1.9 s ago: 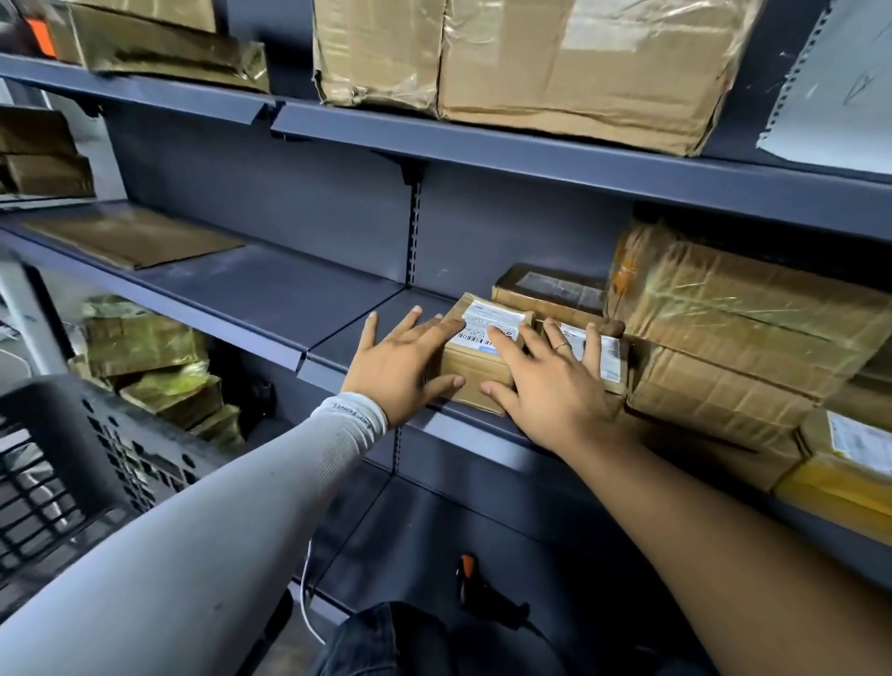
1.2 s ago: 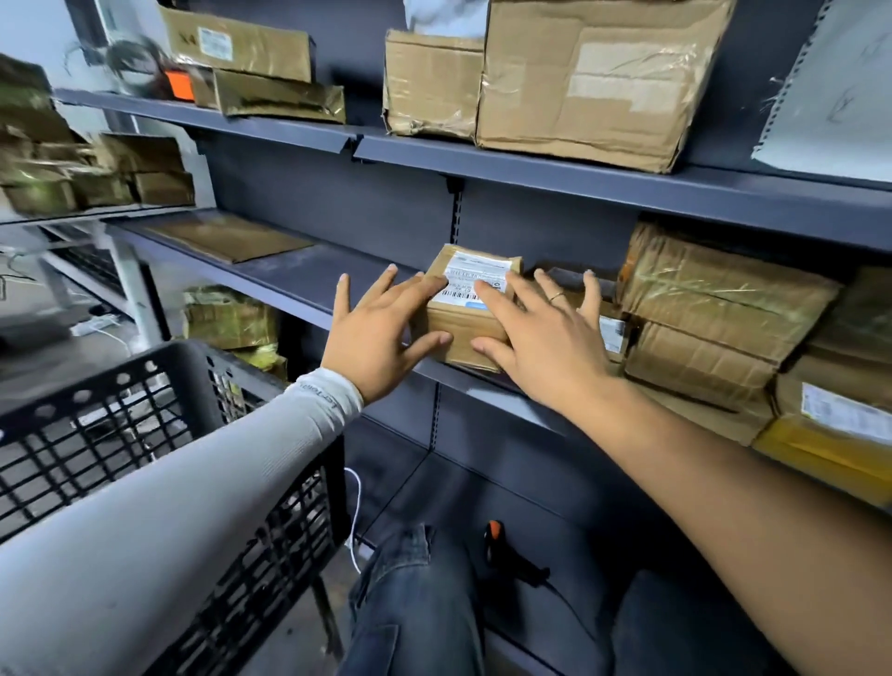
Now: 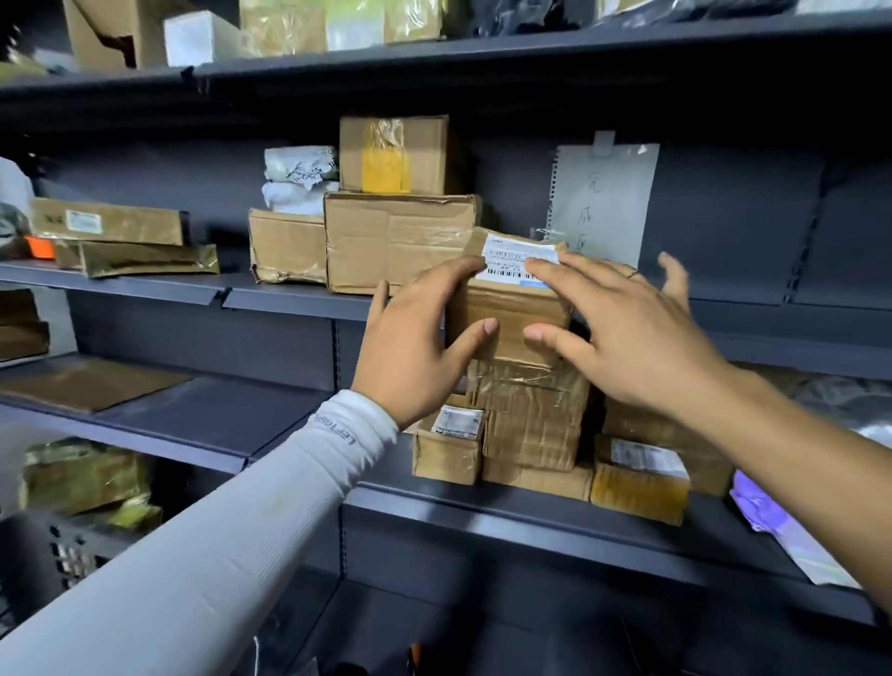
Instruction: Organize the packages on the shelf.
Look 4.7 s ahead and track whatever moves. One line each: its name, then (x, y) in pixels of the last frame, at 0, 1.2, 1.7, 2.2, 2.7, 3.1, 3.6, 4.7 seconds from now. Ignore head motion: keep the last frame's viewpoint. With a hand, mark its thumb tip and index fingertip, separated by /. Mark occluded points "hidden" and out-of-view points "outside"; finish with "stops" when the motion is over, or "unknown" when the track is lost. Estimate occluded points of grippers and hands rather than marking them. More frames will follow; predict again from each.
small cardboard box with blue-marked barcode label: (511, 300) (534, 267) (523, 264) (516, 263) (516, 258) (521, 264) stops
small cardboard box with clear-taped end: (449, 443) (449, 443) (449, 443) (449, 443) (449, 443) (449, 443) (449, 443) (419, 437)
left hand: (491, 317)/(481, 262) (556, 284)/(535, 232) (548, 298)/(515, 283) (546, 304)/(526, 272) (539, 298)/(518, 257) (526, 310)/(511, 268) (437, 416)/(427, 370) (392, 437)/(405, 414)
right hand: (527, 321)/(531, 258) (539, 267)/(536, 235) (538, 268)/(533, 235) (530, 265)/(527, 234) (532, 271)/(538, 221) (535, 284)/(535, 235) (448, 444)/(440, 394) (432, 451)/(418, 414)

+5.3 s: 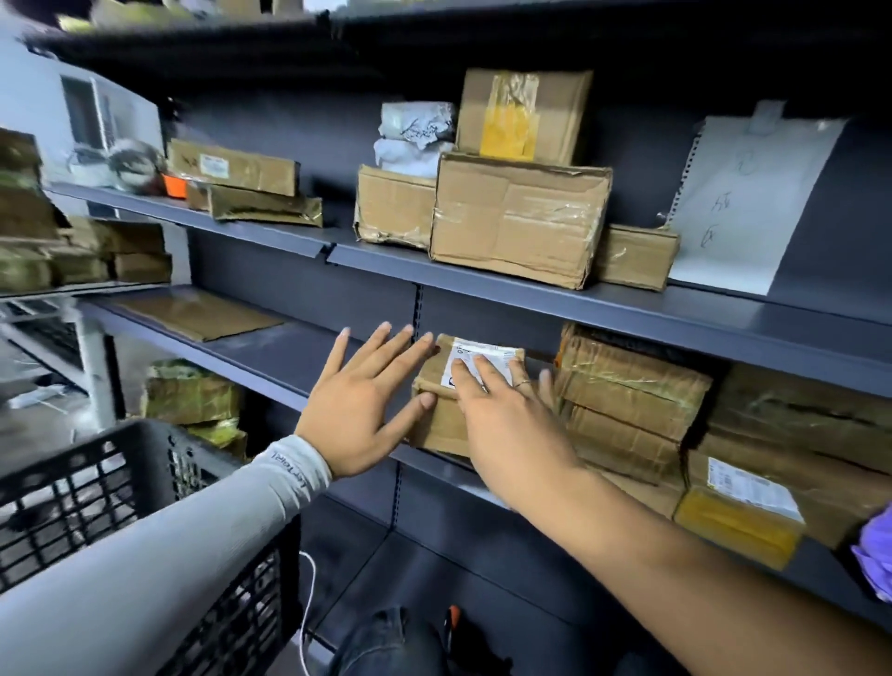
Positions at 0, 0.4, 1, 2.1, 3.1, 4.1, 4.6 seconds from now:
small cardboard box with clear-taped end: (460, 397) (560, 305) (651, 268) (619, 243) (630, 250) (640, 267) (640, 267)
left hand: (427, 393)/(426, 330) (519, 309)/(507, 234) (627, 263)/(618, 204) (613, 270)/(595, 212) (605, 275)/(606, 214) (578, 422)/(578, 372) (602, 427)/(590, 364)
right hand: (492, 409)/(462, 345) (584, 326)/(557, 240) (672, 284)/(658, 218) (628, 257)/(627, 215) (635, 245)/(647, 197) (641, 445)/(642, 391) (632, 434)/(659, 384)

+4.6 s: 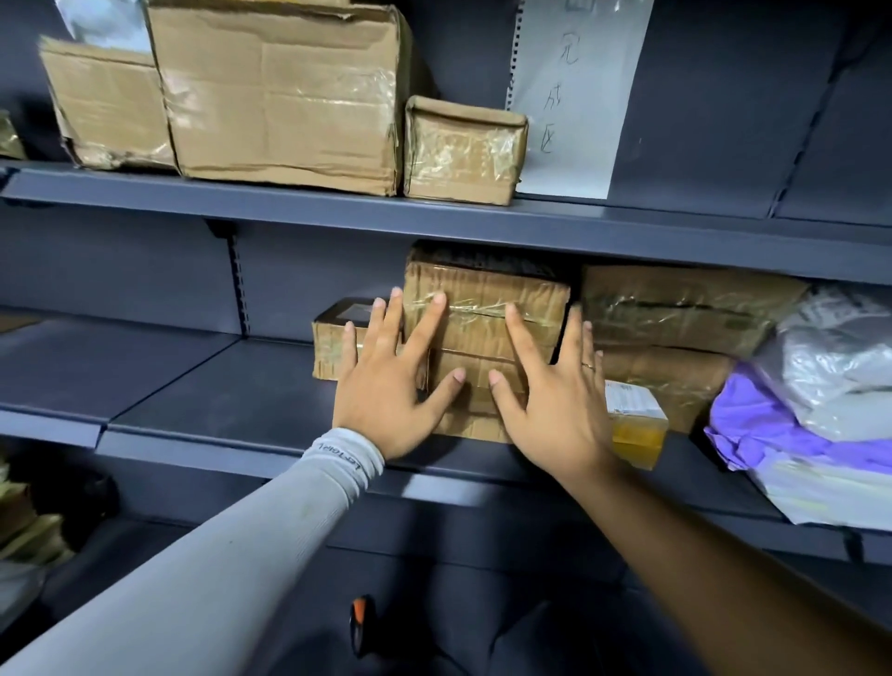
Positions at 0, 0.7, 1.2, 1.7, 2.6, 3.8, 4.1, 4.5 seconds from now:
larger cardboard box with clear tape band: (485, 314) (379, 327) (193, 324) (103, 152) (500, 28) (473, 37) (472, 41) (471, 47)
left hand: (460, 369)/(435, 294) (322, 390)/(307, 323) (122, 415)/(54, 331) outside (437, 166)/(427, 9) (488, 129)/(474, 55) (481, 132)/(463, 73) (473, 155)/(453, 76)
right hand: (495, 369)/(515, 304) (427, 385)/(425, 325) (284, 420)/(258, 348) (231, 294)/(186, 159) (581, 118)/(588, 10) (499, 91)/(497, 4) (477, 85)/(493, 18) (464, 129)/(490, 27)

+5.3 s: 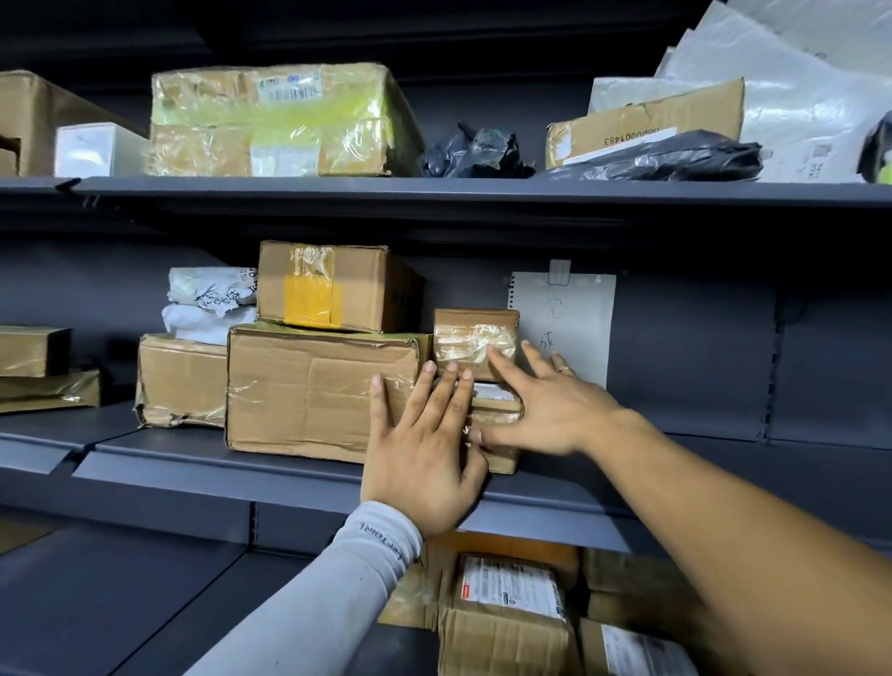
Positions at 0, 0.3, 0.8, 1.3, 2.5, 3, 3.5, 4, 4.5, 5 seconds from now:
creased cardboard box with red-marked label: (507, 613) (507, 613) (507, 613) (493, 621) (457, 633) (492, 373) (486, 357) (509, 361) (485, 358) (478, 360)
left hand: (475, 442)/(460, 376) (479, 468)/(455, 401) outside/(462, 587) (469, 652)/(462, 567) outside/(386, 581) (458, 398)/(442, 305) (445, 363)/(433, 296) (470, 375)/(448, 306) (505, 396)/(507, 323) (475, 389)/(464, 319)
right hand: (468, 429)/(488, 341) (481, 470)/(486, 391) outside/(483, 617) (505, 661)/(505, 577) outside/(482, 578) (520, 408)/(520, 318) (498, 370)/(535, 295) (538, 374)/(569, 335) (538, 313)/(541, 290) (527, 313)/(524, 294)

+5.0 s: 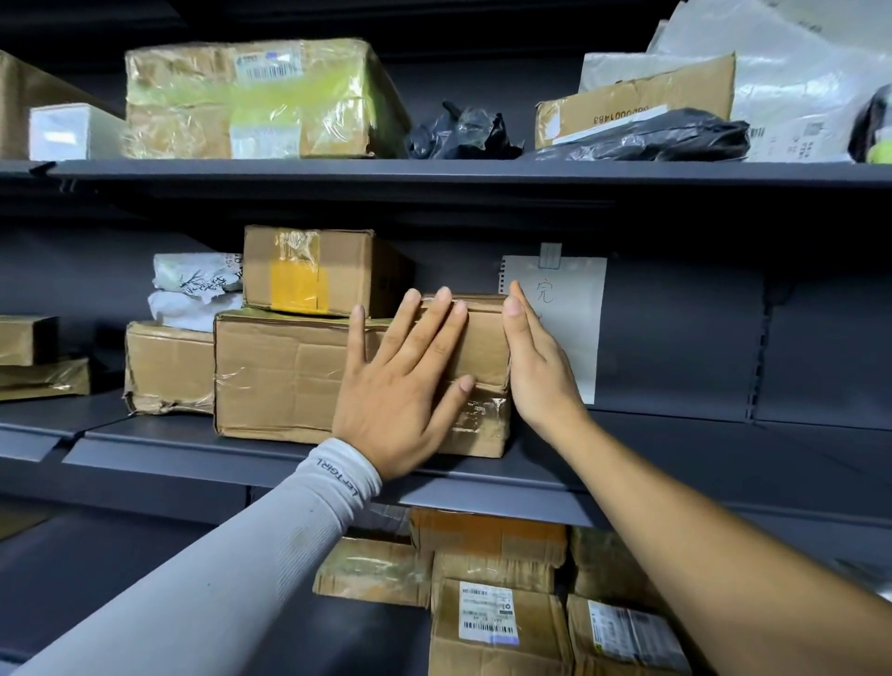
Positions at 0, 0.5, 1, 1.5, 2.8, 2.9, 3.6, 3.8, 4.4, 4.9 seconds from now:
flat cardboard box with white label: (499, 630) (499, 630) (499, 630) (499, 630) (499, 630) (499, 630) (499, 630) (499, 630) (498, 631) (493, 662)
left hand: (462, 373)/(451, 304) (467, 375)/(461, 309) (469, 377)/(464, 312) (464, 376)/(462, 313) (438, 501)/(429, 416) (434, 542)/(425, 453) outside/(446, 614) (458, 669)/(442, 589) (449, 662)/(448, 616) outside/(444, 644)
right hand: (513, 297)/(511, 278) (483, 329)/(506, 281) (481, 342)/(525, 280) (484, 371)/(497, 311) (476, 491)/(477, 409) (479, 531)/(478, 449) outside/(499, 638) outside/(506, 621) outside/(509, 637) outside/(510, 654)

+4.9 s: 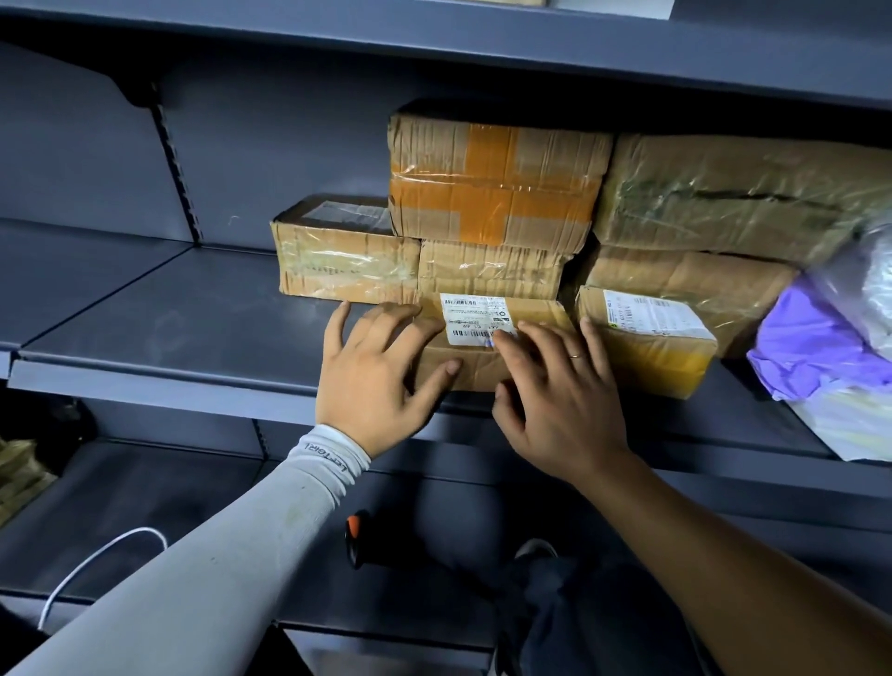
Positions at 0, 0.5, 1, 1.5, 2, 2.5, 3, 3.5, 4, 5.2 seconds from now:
flat cardboard box with white label: (488, 342) (475, 349) (442, 355) (421, 270) (412, 2) hidden hidden hidden hidden outside
left hand: (448, 357)/(434, 321) (460, 371)/(435, 325) (432, 376)/(405, 344) (394, 375)/(370, 196) unknown
right hand: (509, 380)/(509, 330) (493, 380)/(498, 335) (454, 412)/(455, 338) (452, 340)/(473, 221) (497, 165)/outside unknown

